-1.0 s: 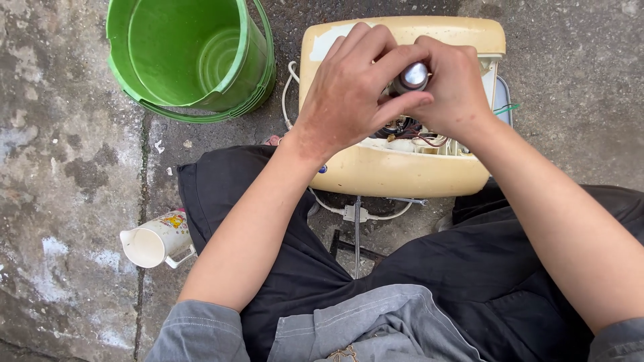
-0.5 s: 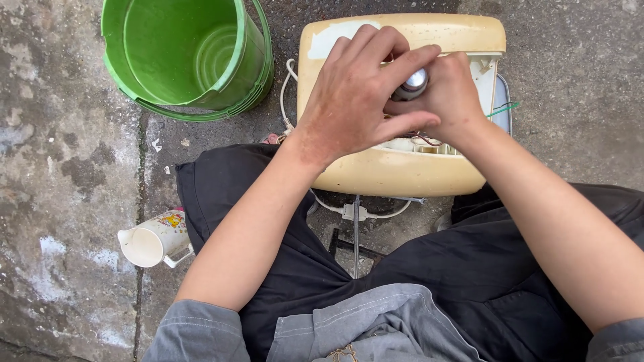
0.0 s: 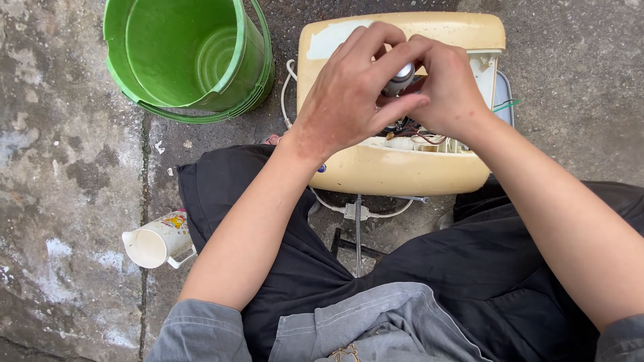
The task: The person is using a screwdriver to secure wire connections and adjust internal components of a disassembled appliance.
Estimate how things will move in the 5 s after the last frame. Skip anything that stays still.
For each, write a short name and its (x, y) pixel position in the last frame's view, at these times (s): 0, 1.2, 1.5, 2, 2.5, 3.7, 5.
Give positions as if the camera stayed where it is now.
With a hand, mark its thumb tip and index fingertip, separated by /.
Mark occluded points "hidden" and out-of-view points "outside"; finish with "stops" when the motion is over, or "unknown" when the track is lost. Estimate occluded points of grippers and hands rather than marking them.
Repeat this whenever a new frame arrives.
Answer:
screwdriver with silver-capped handle: (399, 77) (410, 66) (406, 80) (407, 71) (419, 69) (421, 72) hidden
left hand: (421, 100)/(428, 50) (421, 83)/(412, 43) (410, 95)/(426, 50) (418, 81)/(408, 56) (434, 77)/(401, 65) (412, 84)/(429, 63) (397, 88)/(423, 62)
right hand: (388, 101)/(393, 69) (394, 93)/(421, 85) (409, 105)/(406, 97) (392, 108)/(390, 68) (401, 88)/(423, 78) (407, 86)/(408, 89) (396, 100)/(401, 89)

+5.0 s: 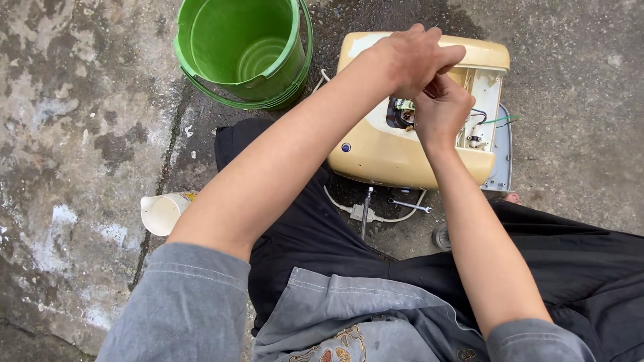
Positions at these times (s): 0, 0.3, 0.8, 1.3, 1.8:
left hand: (416, 82)/(440, 61) (436, 62)/(426, 62) (430, 57)/(433, 43) (428, 50)/(427, 30) (427, 84)/(412, 89)
right hand: (416, 86)/(421, 76) (413, 85)/(413, 89) (414, 83)/(418, 76) (414, 121)/(414, 96) (404, 123)/(409, 102)

